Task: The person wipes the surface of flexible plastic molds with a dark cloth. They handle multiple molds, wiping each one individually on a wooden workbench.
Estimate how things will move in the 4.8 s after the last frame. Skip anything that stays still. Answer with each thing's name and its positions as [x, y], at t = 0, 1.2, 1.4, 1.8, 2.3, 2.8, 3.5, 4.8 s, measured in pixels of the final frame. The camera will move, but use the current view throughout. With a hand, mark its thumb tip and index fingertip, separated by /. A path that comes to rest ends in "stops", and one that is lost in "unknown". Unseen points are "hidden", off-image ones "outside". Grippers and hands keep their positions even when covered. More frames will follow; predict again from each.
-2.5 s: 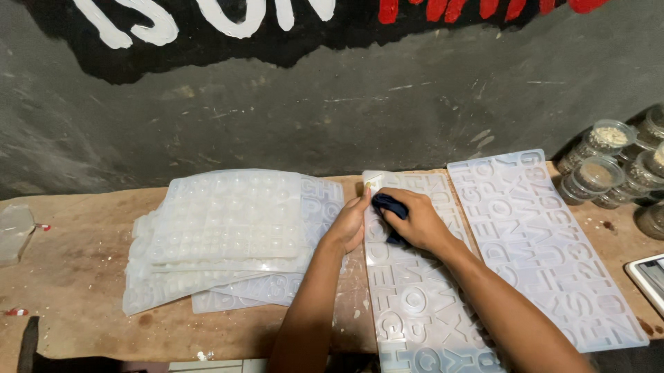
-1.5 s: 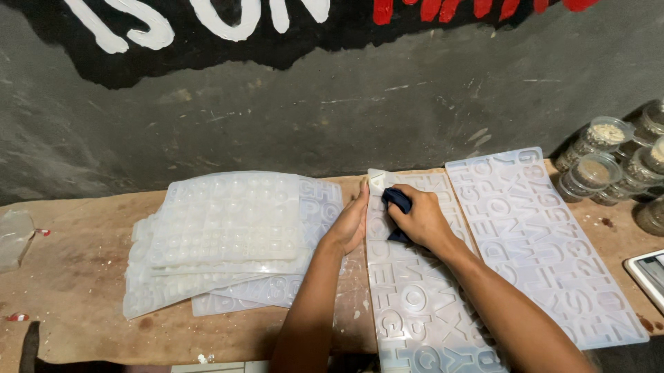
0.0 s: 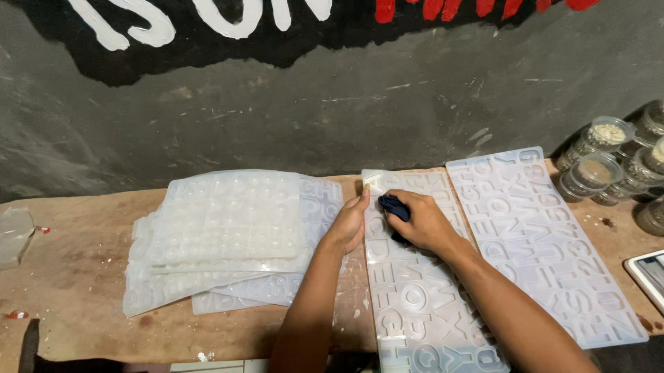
dark navy cloth: [395, 209] [399, 205] [389, 210] [385, 220] [385, 220] [438, 192] [401, 205] [381, 217]
translucent alphabet mold: [423, 270] [424, 270] [423, 270] [424, 270] [424, 269] [427, 265] [422, 257] [423, 257]
right hand: [390, 215]/[384, 195] [393, 209]/[388, 189] [385, 219]/[379, 196] [381, 229]/[369, 209] [380, 226]/[370, 205] [439, 169]/[441, 153] [389, 209]/[386, 181] [379, 226]/[373, 203]

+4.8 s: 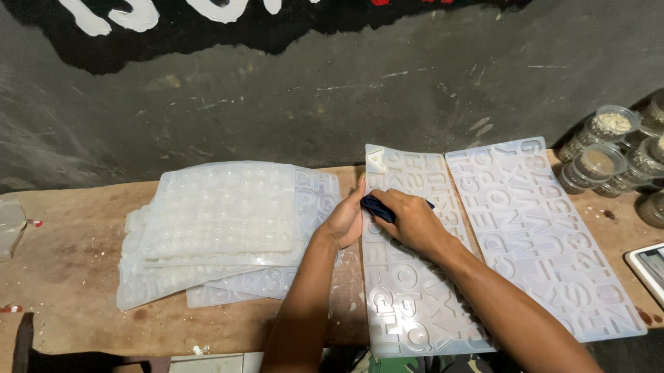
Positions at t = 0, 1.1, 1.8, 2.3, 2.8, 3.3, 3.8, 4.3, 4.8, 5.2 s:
dark navy cloth: [379, 209] [389, 199] [385, 206] [394, 212] [398, 217] [388, 203] [394, 215] [385, 211] [386, 203] [388, 203]
left hand: [363, 170]/[388, 182] [368, 184]/[372, 177] [360, 187]/[367, 183] [366, 186]/[375, 183] [354, 182]/[362, 179] [358, 181]/[368, 179] [356, 180]/[365, 175] [362, 181]/[369, 176] [357, 181]/[368, 179] [362, 179]/[375, 179]
right hand: [376, 219]/[370, 195] [377, 206]/[381, 187] [380, 217]/[380, 198] [386, 220]/[376, 204] [387, 218]/[376, 201] [382, 209]/[375, 186] [386, 221]/[374, 201] [380, 220]/[374, 197] [380, 209]/[373, 186] [382, 207]/[377, 187]

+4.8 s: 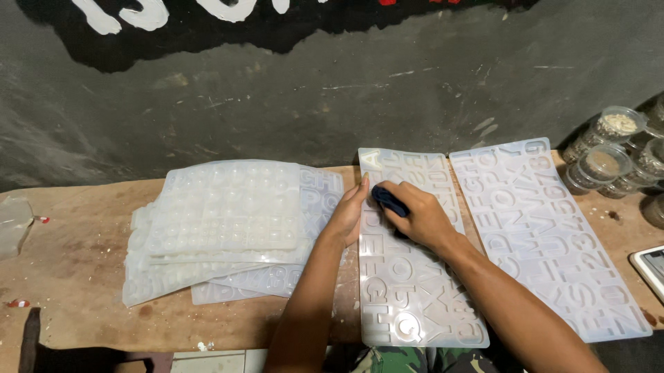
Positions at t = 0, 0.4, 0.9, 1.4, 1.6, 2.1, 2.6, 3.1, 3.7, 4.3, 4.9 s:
dark navy cloth: [390, 201] [392, 201] [384, 202] [399, 198] [392, 204] [383, 209] [418, 190] [410, 190] [393, 197] [452, 170] [455, 165]
translucent alphabet mold: [415, 246] [415, 245] [414, 245] [416, 246] [417, 245] [415, 246] [416, 241] [414, 232] [411, 232] [414, 233] [413, 223]
left hand: [361, 180]/[371, 178] [366, 177]/[379, 178] [360, 159]/[366, 168] [365, 174]/[378, 176] [368, 184]/[377, 181] [363, 167]/[372, 170] [374, 184]/[377, 171] [370, 181]/[370, 165] [373, 193]/[372, 175] [374, 195]/[373, 176] [374, 190]/[368, 170]
right hand: [384, 208]/[377, 184] [385, 206]/[381, 186] [382, 206]/[374, 185] [393, 202]/[387, 181] [390, 210]/[381, 189] [382, 217]/[371, 196] [414, 185]/[411, 162] [405, 197]/[412, 165] [391, 208]/[388, 182] [451, 156]/[468, 153] [454, 152]/[475, 144]

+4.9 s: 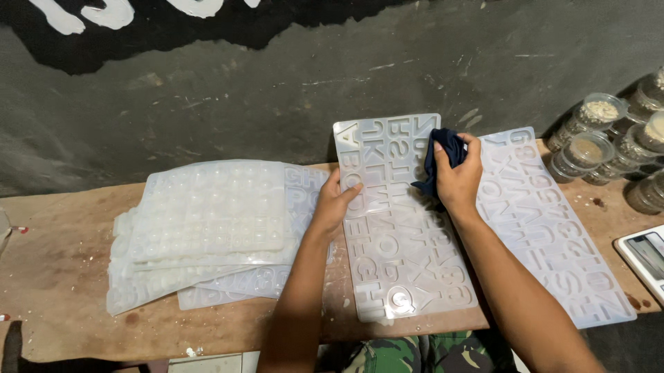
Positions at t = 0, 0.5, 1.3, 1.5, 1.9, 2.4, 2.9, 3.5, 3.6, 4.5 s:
dark navy cloth: [442, 159] [387, 190] [368, 206] [368, 206] [370, 210] [376, 201] [362, 223] [379, 209] [383, 197] [377, 220]
left hand: [361, 186]/[355, 167] [357, 181]/[360, 167] [353, 178]/[358, 168] [353, 178]/[359, 168] [355, 179]/[360, 169] [353, 178]/[357, 169] stops
right hand: [440, 146]/[460, 137] [385, 197]/[381, 173] [374, 211]/[360, 197] [377, 213]/[361, 200] [371, 218]/[366, 200] [371, 212]/[366, 183] [358, 230]/[353, 213] [374, 212]/[369, 200] [377, 205]/[369, 185] [372, 224]/[362, 214]

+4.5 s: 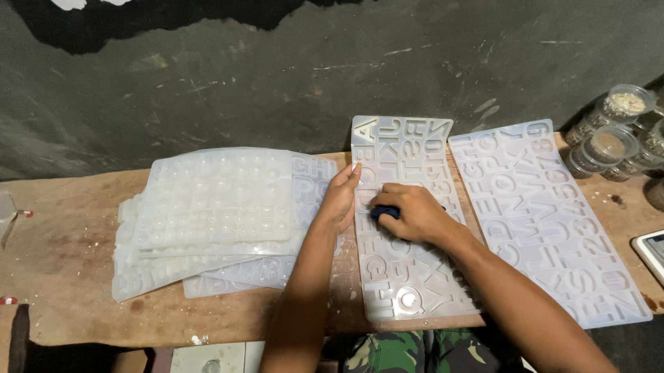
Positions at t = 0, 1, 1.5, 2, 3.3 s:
dark navy cloth: [386, 212] [392, 194] [388, 195] [382, 195] [395, 200]
left hand: [358, 167]/[364, 159] [357, 168]/[364, 161] [360, 166]/[366, 160] [367, 170]/[368, 155] [371, 173]/[370, 157]
right hand: [381, 216]/[371, 206] [387, 198]/[382, 181] [386, 198]/[379, 180] [383, 203]/[373, 186] [389, 200]/[384, 191]

